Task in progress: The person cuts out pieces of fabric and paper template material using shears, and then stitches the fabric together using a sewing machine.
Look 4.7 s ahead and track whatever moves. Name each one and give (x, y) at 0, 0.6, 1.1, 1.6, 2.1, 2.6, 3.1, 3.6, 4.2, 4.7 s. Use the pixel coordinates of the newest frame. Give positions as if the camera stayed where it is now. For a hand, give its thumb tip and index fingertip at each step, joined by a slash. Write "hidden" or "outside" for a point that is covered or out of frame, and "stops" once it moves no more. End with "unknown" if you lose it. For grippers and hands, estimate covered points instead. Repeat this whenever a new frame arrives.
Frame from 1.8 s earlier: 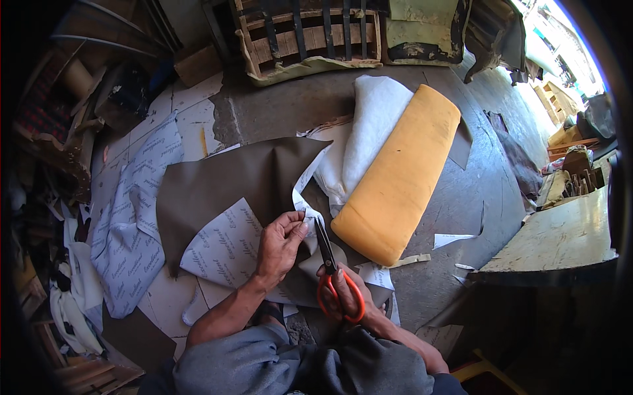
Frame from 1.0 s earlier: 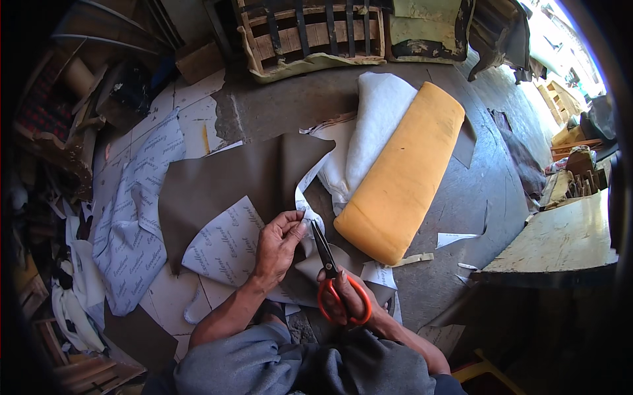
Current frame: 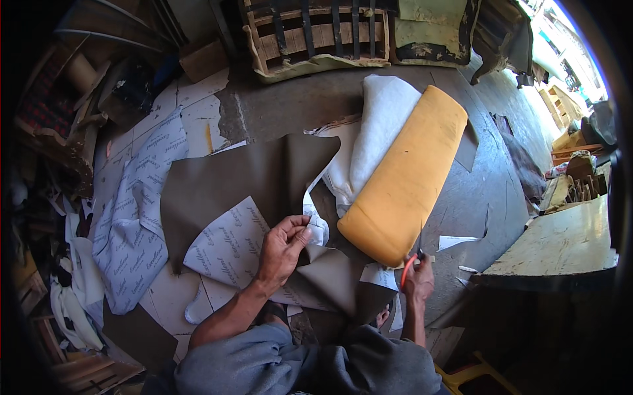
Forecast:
orange-handled shears: (413, 263) (428, 276) (428, 276) (428, 276) (428, 276) (428, 276) (423, 277) (377, 274) (333, 275) (335, 277)
left hand: (314, 228)/(315, 216) (324, 235)/(327, 225) (320, 230)/(330, 224) (332, 233)/(332, 225) (321, 241)/(323, 233) (308, 235)/(301, 241) (292, 230)/(294, 237) (299, 235)/(297, 236) stops
right hand: (409, 256)/(423, 253) (334, 234)/(339, 223) (330, 241)/(343, 226) (347, 242)/(349, 236) (335, 249)/(339, 231) (323, 251)/(319, 241) (420, 265)/(437, 258) (376, 245)/(371, 243) (319, 251)/(322, 258) (320, 252)/(323, 259)

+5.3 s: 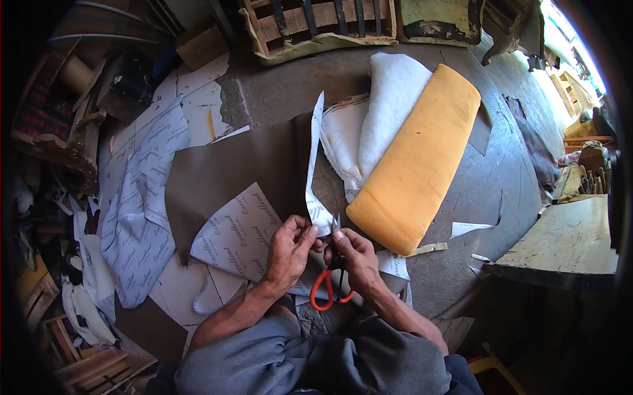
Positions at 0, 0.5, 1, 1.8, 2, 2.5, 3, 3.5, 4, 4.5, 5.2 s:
orange-handled shears: (334, 271) (335, 269) (350, 267) (325, 265) (324, 270) (347, 276) (345, 270) (348, 271) (338, 272) (348, 275) (344, 278)
large brown faux-leather sheet: (257, 188) (260, 189) (271, 186) (264, 186) stops
left hand: (315, 227)/(313, 227) (319, 226)/(317, 223) (344, 231)/(342, 209) (299, 229)/(293, 214) (308, 239)/(299, 222) (304, 237)/(303, 225) (305, 238)/(303, 221) (306, 239)/(304, 220) (307, 239)/(305, 225) (308, 244)/(305, 229) (305, 242)/(301, 228)
right hand: (337, 230)/(326, 242) (355, 223)/(345, 236) (350, 230)/(344, 242) (312, 231)/(308, 219) (311, 235)/(302, 210) (323, 231)/(303, 218) (321, 242)/(329, 244) (321, 244)/(330, 245) (320, 240)/(322, 242) (323, 241)/(329, 247) (319, 245)/(326, 248)

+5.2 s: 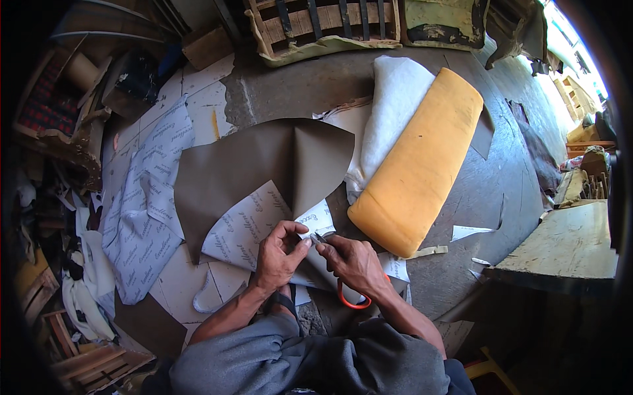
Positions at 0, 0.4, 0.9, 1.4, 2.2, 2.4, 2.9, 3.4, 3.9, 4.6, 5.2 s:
orange-handled shears: (344, 276) (340, 276) (345, 278) (346, 277) (355, 272) (354, 272) (353, 272) (341, 274) (376, 255) (411, 219) (411, 219)
right hand: (321, 244)/(327, 248) (321, 241)/(328, 247) (322, 243)/(329, 250) (321, 244)/(328, 248) (321, 248)/(329, 244) (321, 247)/(328, 244) (320, 246)/(327, 244) (322, 241)/(328, 246) (384, 211)/(370, 225) (319, 236)/(324, 225) (314, 234)/(318, 225)

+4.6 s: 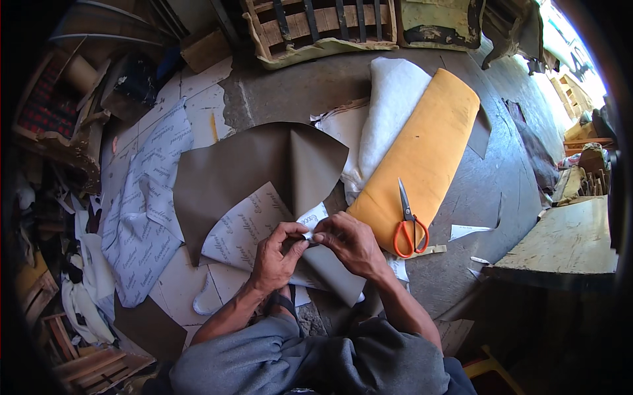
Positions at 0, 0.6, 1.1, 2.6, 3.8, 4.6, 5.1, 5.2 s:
orange-handled shears: (408, 219) (408, 219) (408, 219) (408, 219) (338, 263) stops
left hand: (305, 240)/(302, 227) (301, 241)/(298, 227) (288, 237)/(285, 224) (320, 240)/(320, 222) (307, 222)/(309, 219) (308, 224)/(309, 220) (302, 224)/(304, 224) (301, 222)/(302, 221)
right hand: (317, 236)/(322, 226) (313, 234)/(317, 225) (302, 281)/(304, 276) (325, 215)/(331, 202) (321, 228)/(324, 234) (318, 230)/(319, 239) stops

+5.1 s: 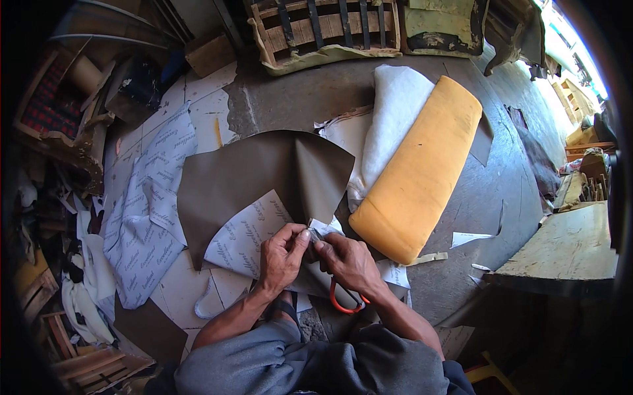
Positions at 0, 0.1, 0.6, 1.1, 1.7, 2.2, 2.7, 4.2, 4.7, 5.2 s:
orange-handled shears: (338, 275) (341, 275) (341, 275) (340, 275) (337, 276) (337, 276) (340, 280) (436, 241) stops
left hand: (307, 232)/(309, 231) (306, 229)/(308, 228) (310, 230)/(313, 229) (306, 230)/(307, 230) (308, 231)/(309, 231) (309, 235)/(312, 219) (313, 235)/(314, 232) (323, 225)/(328, 216) (337, 219)/(333, 217) (331, 220)/(328, 221)
right hand: (321, 242)/(322, 245) (321, 242)/(324, 245) (323, 239)/(325, 245) (320, 241)/(326, 246) (321, 239)/(326, 247) (320, 240)/(324, 248) (324, 237)/(323, 247) (326, 246)/(338, 235) (349, 231)/(350, 231) (343, 234)/(340, 237)

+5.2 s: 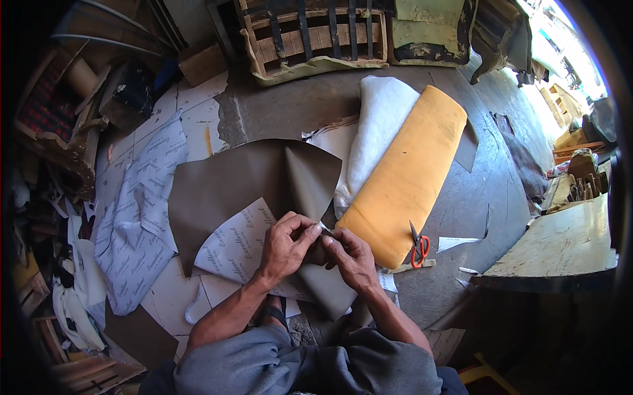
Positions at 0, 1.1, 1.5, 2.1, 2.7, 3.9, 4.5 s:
orange-handled shears: (418, 245) (418, 245) (418, 245) (418, 245) (418, 245) (418, 245) (456, 259)
large brown faux-leather sheet: (258, 202) (263, 227) (135, 224) (262, 220) (254, 209) stops
small brown faux-leather piece: (388, 285) (388, 285) (350, 297) (380, 253) (347, 233) (319, 224) (437, 136)
left hand: (316, 225)/(313, 226) (196, 178)/(196, 173) (102, 150)/(116, 106) (322, 294)/(321, 284) (302, 203)/(284, 197) (325, 176)/(331, 154) (255, 148)/(270, 143)
right hand: (327, 239)/(325, 242) (338, 239)/(340, 218) (331, 283)/(332, 270) (393, 244)/(397, 226) (320, 271)/(321, 250) (384, 254)/(393, 240) (448, 239)/(444, 245)

